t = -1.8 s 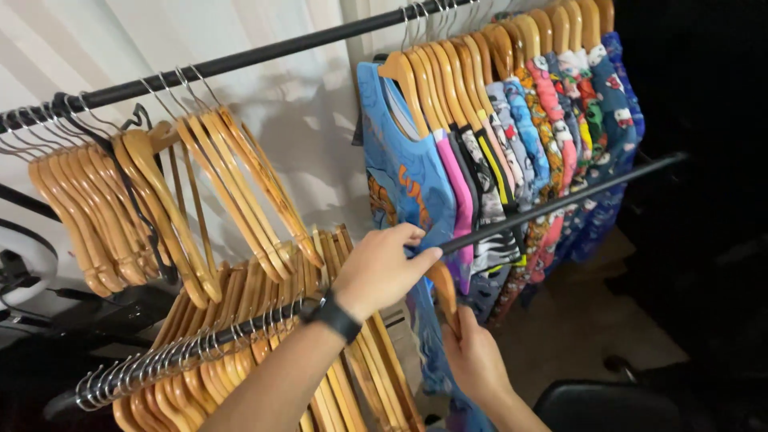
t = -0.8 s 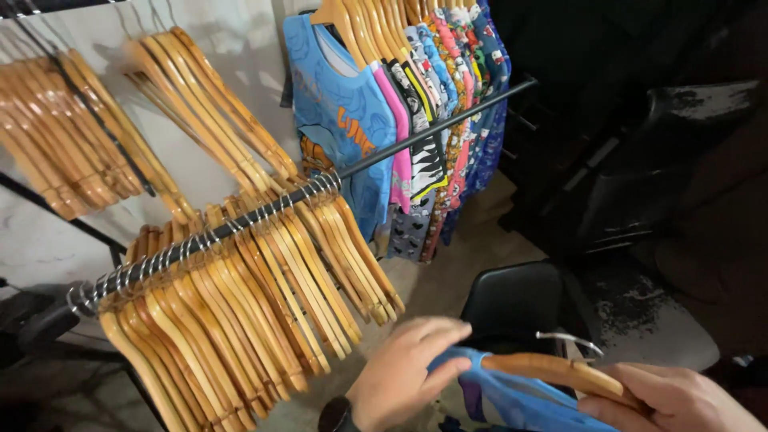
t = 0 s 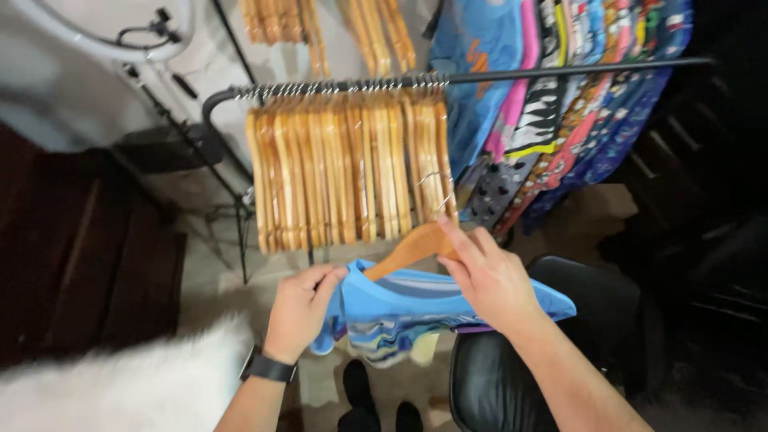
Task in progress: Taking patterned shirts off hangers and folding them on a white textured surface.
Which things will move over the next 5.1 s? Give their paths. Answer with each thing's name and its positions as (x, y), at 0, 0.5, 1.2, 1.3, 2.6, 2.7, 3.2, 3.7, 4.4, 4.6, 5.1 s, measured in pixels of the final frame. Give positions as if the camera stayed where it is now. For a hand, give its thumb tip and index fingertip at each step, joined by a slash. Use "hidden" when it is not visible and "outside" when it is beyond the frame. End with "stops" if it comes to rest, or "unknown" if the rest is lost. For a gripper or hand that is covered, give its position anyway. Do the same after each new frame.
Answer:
blue and yellow Stitch shirt: (414, 310) (409, 335) (370, 379) (366, 362) (365, 293) (367, 306) (359, 423) outside outside outside outside
wooden hanger: (426, 242) (489, 230) (528, 158) (524, 150) (441, 151) (441, 151) (441, 151) (441, 151) (441, 151) (441, 151) hidden
left hand: (340, 274)/(338, 274) (304, 319)/(307, 323) (371, 297)/(372, 311) (368, 294)/(369, 304) (358, 250)/(363, 263) (359, 271)/(364, 282) (342, 417)/(339, 392) outside outside unknown
right hand: (444, 263)/(444, 217) (490, 259)/(523, 224) (545, 210)/(567, 185) (534, 202)/(552, 175) (375, 292)/(378, 261) (354, 329)/(358, 276) (367, 409)/(353, 379) outside outside outside outside

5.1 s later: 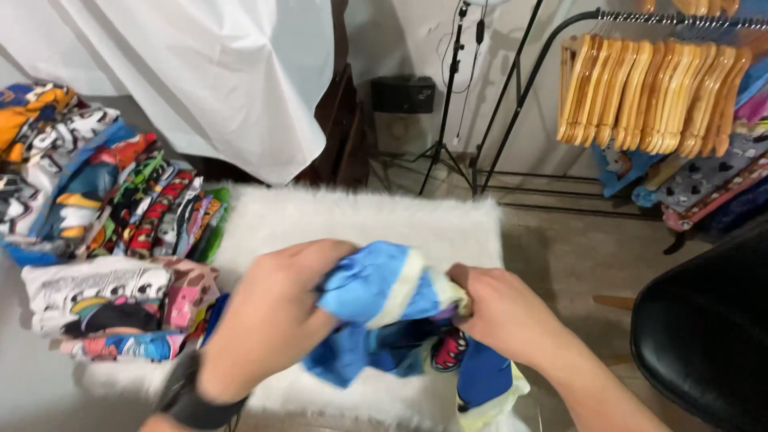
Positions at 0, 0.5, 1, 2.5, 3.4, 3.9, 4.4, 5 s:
blue and yellow Stitch shirt: (396, 314) (349, 285) (304, 278) (353, 259) (350, 289) (354, 299) (358, 302) (361, 292)
left hand: (343, 299)/(359, 258) (220, 256)/(238, 230) (221, 208)/(231, 203) (273, 188)/(266, 178) (299, 326)/(307, 307) (317, 363)/(329, 318) (289, 369)/(304, 342) (298, 313)/(297, 305)
right hand: (459, 320)/(449, 287) (495, 313)/(496, 287) (443, 265)/(456, 257) (520, 204)/(526, 197) (431, 315)/(434, 295) (510, 371)/(505, 366) (475, 380)/(475, 356) (440, 354)/(436, 344)

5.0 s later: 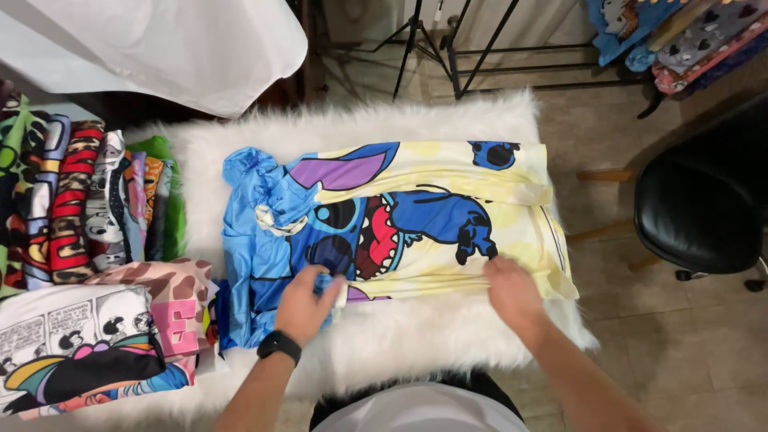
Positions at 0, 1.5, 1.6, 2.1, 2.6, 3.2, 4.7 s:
blue and yellow Stitch shirt: (390, 234) (396, 219) (395, 218) (396, 208) (386, 216) (386, 216) (353, 213)
left hand: (330, 280)/(323, 270) (295, 266)/(300, 231) (284, 260)/(285, 225) (272, 197)/(256, 180) (282, 267)/(245, 246) (519, 251)/(524, 180) (289, 281)/(255, 272)
right hand: (496, 285)/(489, 275) (517, 264)/(517, 266) (499, 259)/(504, 259) (337, 235)/(339, 195) (474, 244)/(482, 244) (540, 228)/(551, 230) (302, 211)/(301, 191)

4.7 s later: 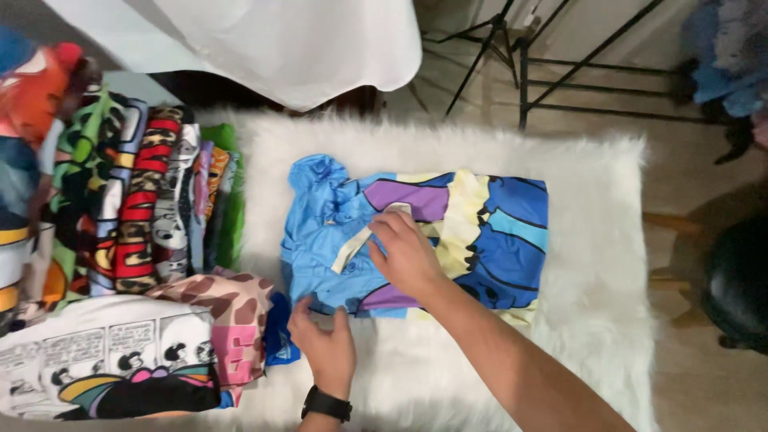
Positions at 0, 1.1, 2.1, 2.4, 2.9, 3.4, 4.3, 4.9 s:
blue and yellow Stitch shirt: (420, 246) (477, 249) (477, 249) (470, 251) (439, 260) (485, 300) (494, 301) (506, 328)
left hand: (343, 311)/(310, 296) (525, 337)/(532, 321) (431, 225)/(413, 228) (442, 229)/(433, 231) (403, 283)/(402, 270) (426, 329)/(416, 333) (459, 317)/(419, 247) (434, 313)/(431, 286)
right hand: (373, 242)/(375, 219) (550, 206)/(545, 191) (533, 272)/(524, 258) (530, 296)/(535, 295) (471, 300)/(461, 286) (532, 306)/(527, 290) (538, 322)/(558, 258) (567, 330)/(575, 320)

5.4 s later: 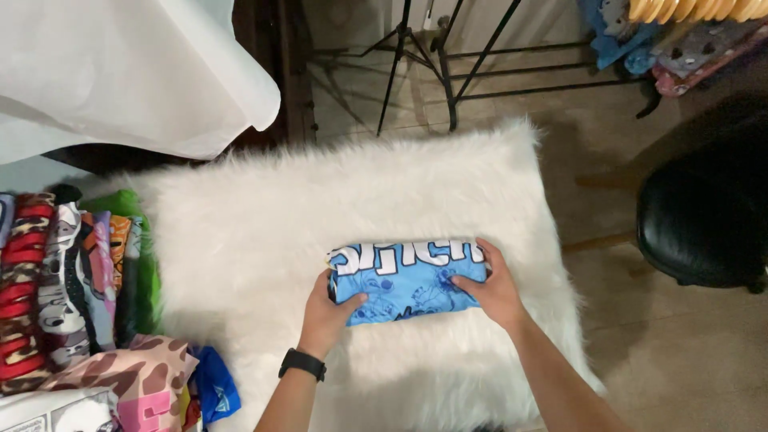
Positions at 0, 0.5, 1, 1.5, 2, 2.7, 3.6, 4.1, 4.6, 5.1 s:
blue and yellow Stitch shirt: (406, 281) (406, 285) (402, 286) (406, 332) outside outside hidden hidden hidden hidden
left hand: (363, 297)/(341, 272) (402, 293)/(397, 261) (375, 287)/(330, 257) (353, 339)/(345, 322) outside outside outside outside outside outside
right hand: (456, 282)/(477, 245) (414, 291)/(415, 253) (441, 279)/(469, 233) (453, 323)/(455, 300) (179, 414)/(193, 369) outside outside outside outside outside

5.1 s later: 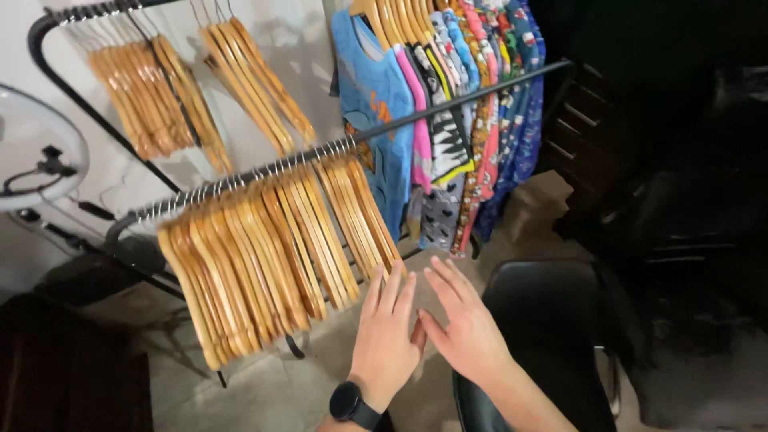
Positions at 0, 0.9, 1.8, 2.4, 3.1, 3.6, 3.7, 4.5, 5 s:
blue shirt with orange cartoon print: (374, 102) (373, 119) (335, 137) (394, 248) (504, 348) (540, 424) (529, 420) (379, 396) (344, 371)
wooden hanger: (366, 10) outside (364, 72) (403, 133) (532, 235) (577, 361) (555, 374) (474, 337) (423, 232)
left hand: (417, 320)/(411, 271) (390, 99)/(379, 78) (376, 107)/(374, 117) (393, 125)/(381, 128) (452, 236)/(458, 208) (472, 375)/(478, 359) (445, 372)/(448, 364) (269, 397)/(272, 394) (319, 375)/(323, 374)
right hand: (425, 314)/(430, 269) (378, 48)/(383, 32) (393, 114)/(396, 105) (411, 194)/(415, 187) (555, 301)/(569, 301) (598, 399)/(591, 379) (565, 390)/(561, 369) (535, 308)/(517, 299) (461, 226)/(462, 211)

